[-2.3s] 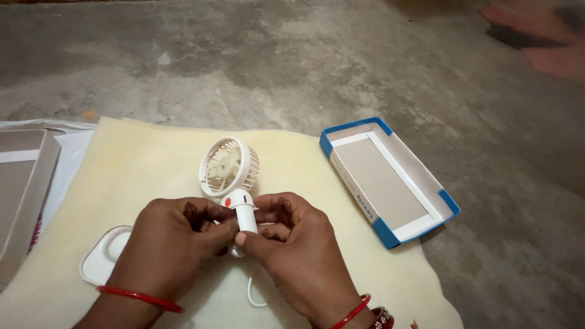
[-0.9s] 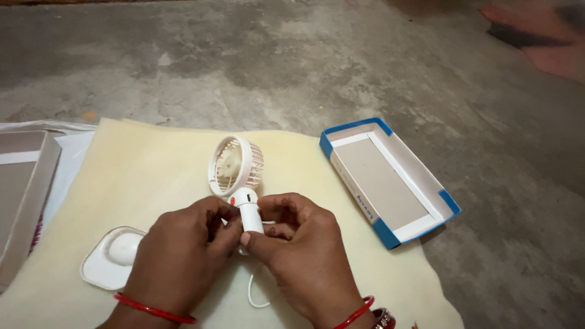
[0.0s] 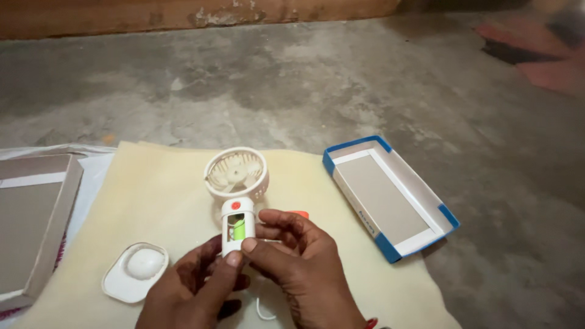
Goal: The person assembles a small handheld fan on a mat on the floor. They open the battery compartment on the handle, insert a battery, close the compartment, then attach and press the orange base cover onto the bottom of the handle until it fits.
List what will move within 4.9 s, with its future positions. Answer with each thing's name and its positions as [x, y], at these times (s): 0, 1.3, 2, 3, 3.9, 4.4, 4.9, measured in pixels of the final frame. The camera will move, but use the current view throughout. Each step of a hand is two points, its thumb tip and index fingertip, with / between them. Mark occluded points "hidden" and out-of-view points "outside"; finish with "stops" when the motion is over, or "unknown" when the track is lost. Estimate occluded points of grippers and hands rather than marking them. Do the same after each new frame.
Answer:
white handheld fan: [238, 198] [261, 217] [268, 210] [268, 211] [268, 206] stops
left hand: [236, 260]/[232, 247] [246, 276]/[238, 254] [231, 261]/[225, 234] [240, 264]/[223, 236] [227, 274]/[220, 239] [232, 267]/[221, 240] [233, 266]/[222, 236]
right hand: [250, 240]/[260, 214] [257, 249]/[258, 248] [253, 257]/[246, 240] [244, 244]/[252, 250] [243, 248]/[248, 248] [248, 246]/[248, 246] [245, 241]/[252, 242]

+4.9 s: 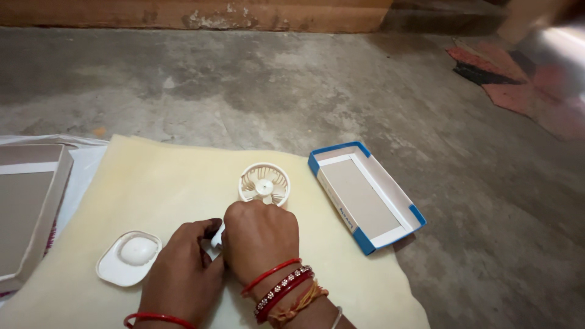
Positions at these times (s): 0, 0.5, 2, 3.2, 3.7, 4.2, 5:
white handheld fan: [259, 196] [252, 199] [199, 204] [30, 128] [68, 136] [223, 201] [244, 201]
white USB cable: [255, 270] [255, 270] [255, 270] [133, 263] [106, 221] [86, 191] [86, 191]
left hand: [224, 251]/[215, 224] [235, 246]/[219, 233] [213, 215]/[221, 228] [39, 160]/[95, 163] [81, 165]/[120, 168] [231, 226]/[238, 220] [241, 250]/[237, 219]
right hand: [238, 229]/[243, 230] [240, 226]/[246, 222] [278, 273]/[280, 246] [131, 183]/[128, 180] [143, 184]/[124, 175] [268, 218]/[261, 202] [258, 240]/[257, 228]

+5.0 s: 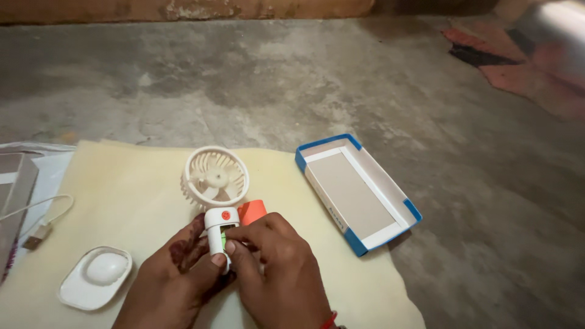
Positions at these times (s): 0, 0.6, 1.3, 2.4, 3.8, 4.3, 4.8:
white handheld fan: [218, 202] [217, 201] [229, 205] [233, 206] [225, 200] [218, 206] [217, 205]
left hand: [219, 256]/[215, 220] [215, 251]/[212, 218] [218, 258]/[214, 220] [220, 263]/[208, 223] [212, 243]/[207, 220] [217, 253]/[213, 235] [221, 252]/[220, 238]
right hand: [233, 245]/[232, 232] [225, 250]/[226, 244] [229, 249]/[233, 243] [235, 246]/[233, 240] [233, 235]/[237, 219] [229, 241]/[243, 209] [232, 240]/[242, 210]

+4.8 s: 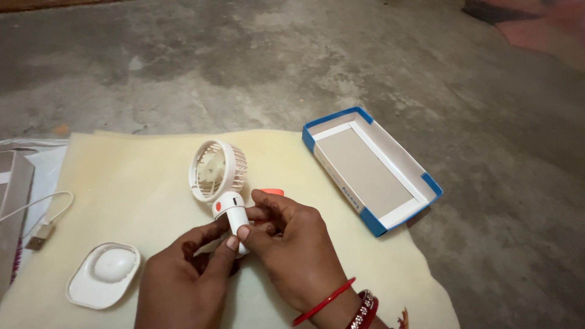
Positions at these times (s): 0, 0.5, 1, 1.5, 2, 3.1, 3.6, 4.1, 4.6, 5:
white handheld fan: [225, 193] [222, 190] [222, 188] [232, 193] [229, 193] [234, 201] [238, 202] [226, 195] [206, 181] [199, 184]
left hand: [234, 241]/[231, 227] [236, 240]/[224, 226] [234, 236]/[205, 215] [236, 250]/[225, 226] [234, 249]/[225, 226] [231, 265]/[224, 236] [233, 266]/[230, 235] [215, 240]/[219, 227] [207, 231]/[214, 215] [208, 221]/[215, 221]
right hand: [243, 229]/[252, 196] [244, 231]/[242, 204] [243, 232]/[232, 211] [242, 233]/[245, 224] [239, 233]/[240, 228] [239, 243]/[242, 243] [244, 242]/[255, 244] [246, 219]/[251, 217] [230, 224]/[233, 209] [223, 231]/[221, 208]

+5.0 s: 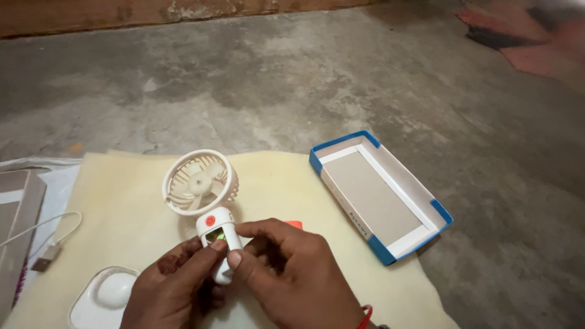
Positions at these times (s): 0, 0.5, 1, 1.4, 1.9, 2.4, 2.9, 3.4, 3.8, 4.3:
white handheld fan: [209, 208] [208, 217] [224, 220] [222, 222] [227, 221] [221, 228] [221, 227] [222, 225] [223, 220] [216, 217]
left hand: [216, 245]/[223, 244] [225, 251]/[222, 246] [226, 255]/[214, 252] [225, 260]/[219, 256] [226, 263]/[215, 257] [220, 268]/[211, 261] [220, 264]/[209, 259] [220, 265]/[209, 262] [211, 241]/[197, 242] [215, 239]/[228, 239]
right hand: [232, 260]/[231, 235] [233, 273]/[238, 238] [229, 281]/[244, 238] [229, 289]/[232, 245] [234, 298]/[234, 235] [233, 301]/[230, 240] [232, 298]/[231, 241] [231, 296]/[231, 239] [224, 289]/[230, 234] [226, 291]/[228, 230]

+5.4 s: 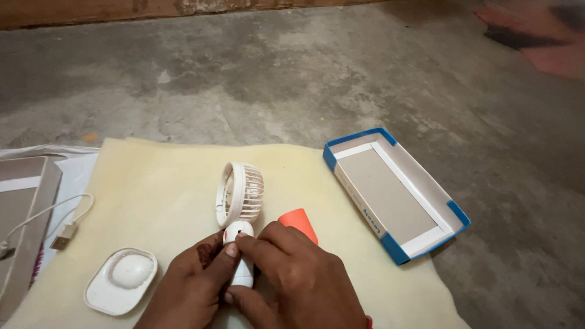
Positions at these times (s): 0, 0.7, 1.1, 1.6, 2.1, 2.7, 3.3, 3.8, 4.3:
right hand: [236, 302]/[236, 243] [233, 298]/[240, 229] [235, 299]/[244, 233] [230, 305]/[240, 231] [226, 301]/[239, 227] [227, 300]/[241, 225] [231, 297]/[246, 224] [233, 300]/[243, 231] [233, 308]/[239, 231]

